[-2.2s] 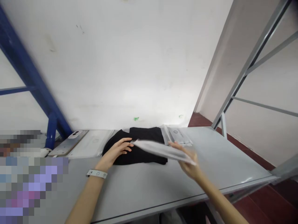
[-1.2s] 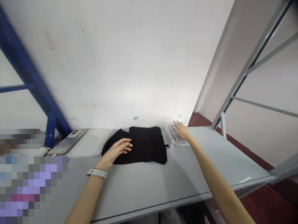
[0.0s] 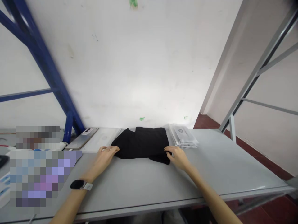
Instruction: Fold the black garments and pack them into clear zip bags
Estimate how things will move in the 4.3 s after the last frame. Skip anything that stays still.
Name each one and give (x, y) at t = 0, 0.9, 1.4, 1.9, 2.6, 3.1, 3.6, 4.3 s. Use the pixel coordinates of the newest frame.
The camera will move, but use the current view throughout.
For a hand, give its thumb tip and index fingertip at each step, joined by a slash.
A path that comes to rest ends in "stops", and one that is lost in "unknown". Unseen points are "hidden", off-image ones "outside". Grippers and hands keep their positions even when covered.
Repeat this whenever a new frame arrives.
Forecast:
black garment: (142, 144) (146, 173) (144, 151) (143, 151) (143, 152) (142, 152) (157, 152) (159, 153)
left hand: (117, 150)/(119, 153) (105, 198)/(110, 190) (121, 142)/(119, 147) (139, 150)/(142, 144) (109, 155)/(106, 158) (110, 152)/(109, 154) (150, 138)/(150, 135) (149, 146)/(151, 143)
right hand: (168, 152)/(163, 151) (187, 178)/(183, 180) (172, 137)/(170, 139) (146, 151)/(145, 141) (143, 157)/(146, 144) (140, 160)/(145, 146) (170, 151)/(173, 140) outside

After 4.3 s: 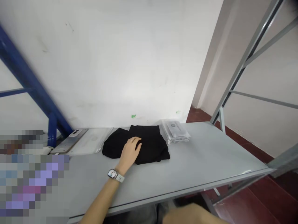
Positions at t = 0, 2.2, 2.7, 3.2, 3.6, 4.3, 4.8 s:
black garment: (152, 149) (152, 150) (152, 150) (152, 150) (151, 151) (145, 153) (152, 152)

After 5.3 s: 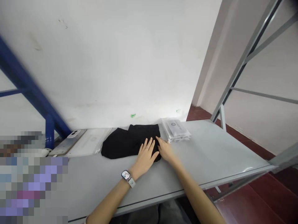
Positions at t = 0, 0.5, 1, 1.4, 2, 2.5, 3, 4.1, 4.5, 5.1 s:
clear zip bag with a printed logo: (91, 141) (91, 141) (91, 141) (91, 141) (90, 141) (125, 145) (126, 144) (124, 142) stops
left hand: (157, 151)/(156, 141) (158, 151)/(155, 141) (140, 138)/(139, 131) (102, 139)/(100, 136) (98, 142)/(98, 145) (136, 149)/(136, 152) (137, 144)/(138, 149) (135, 142)/(136, 145) (137, 142)/(137, 146) (135, 141)/(139, 139)
right hand: (160, 146)/(155, 137) (161, 148)/(154, 141) (159, 140)/(155, 132) (140, 164)/(140, 144) (140, 166)/(141, 144) (144, 149)/(143, 141) (164, 130)/(157, 130) (138, 150)/(134, 143) (135, 151)/(133, 140) (133, 154)/(128, 153)

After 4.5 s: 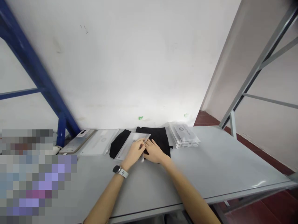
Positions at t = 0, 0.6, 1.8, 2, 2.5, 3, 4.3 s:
black garment: (155, 151) (152, 154) (149, 149) (148, 148) (151, 150) (147, 146) (140, 152)
clear zip bag with a printed logo: (133, 146) (132, 144) (137, 139) (138, 139) (143, 140) (143, 140) (139, 150)
left hand: (145, 145)/(145, 149) (143, 144)/(147, 142) (143, 145)/(146, 146) (143, 145)/(145, 146) (146, 148)/(145, 153) (145, 147)/(148, 149) (129, 167)/(129, 174)
right hand: (142, 153)/(141, 142) (140, 157)/(136, 156) (141, 148)/(138, 142) (139, 146)/(136, 139) (154, 156)/(147, 145) (144, 145)/(141, 143) (157, 149)/(157, 154)

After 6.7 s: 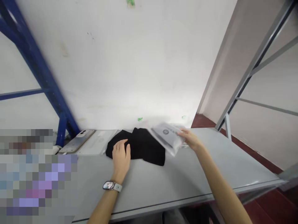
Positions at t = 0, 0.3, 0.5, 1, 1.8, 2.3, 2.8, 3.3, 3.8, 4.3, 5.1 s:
clear zip bag with a printed logo: (167, 136) (182, 131) stops
black garment: (139, 146) (139, 146) (139, 146) (139, 146) (138, 145) (141, 169) (148, 167) (145, 161) (139, 159) (142, 163) (148, 183)
left hand: (128, 145)/(128, 140) (129, 145)/(129, 142) (130, 145)/(130, 143) (132, 146)/(132, 143) (115, 163)/(122, 158) (109, 191)/(116, 186) (107, 188)/(110, 184) (120, 148)/(118, 147) (124, 169)/(128, 165) (131, 163)/(141, 156) (122, 213)/(146, 196)
right hand: (176, 133)/(176, 132) (188, 131)/(188, 131) (188, 130)/(192, 126) (174, 129)/(173, 125) (156, 180)/(150, 162) (176, 210)/(166, 188) (184, 166)/(181, 168) (167, 138)/(164, 135) (148, 156)/(147, 155) (157, 158)/(144, 154) (166, 211)/(151, 194)

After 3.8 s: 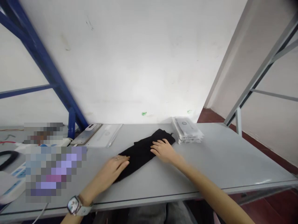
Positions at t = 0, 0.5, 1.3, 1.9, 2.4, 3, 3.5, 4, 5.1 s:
black garment: (141, 154) (147, 158) (151, 177) (150, 162) (149, 162) (150, 158) (148, 157) (148, 160) (149, 164)
left hand: (129, 162)/(132, 158) (135, 156)/(145, 150) (128, 201)/(150, 188) (139, 158)/(135, 170) (140, 160)/(138, 157) (147, 175)/(152, 160) (138, 173)/(148, 166) (137, 168)/(146, 170) (138, 159)/(132, 151)
right hand: (152, 150)/(151, 149) (161, 152)/(149, 148) (170, 203)/(155, 186) (159, 155)/(163, 163) (160, 149)/(166, 160) (150, 157)/(147, 149) (149, 160)/(146, 148) (150, 175)/(145, 156) (153, 152)/(161, 157)

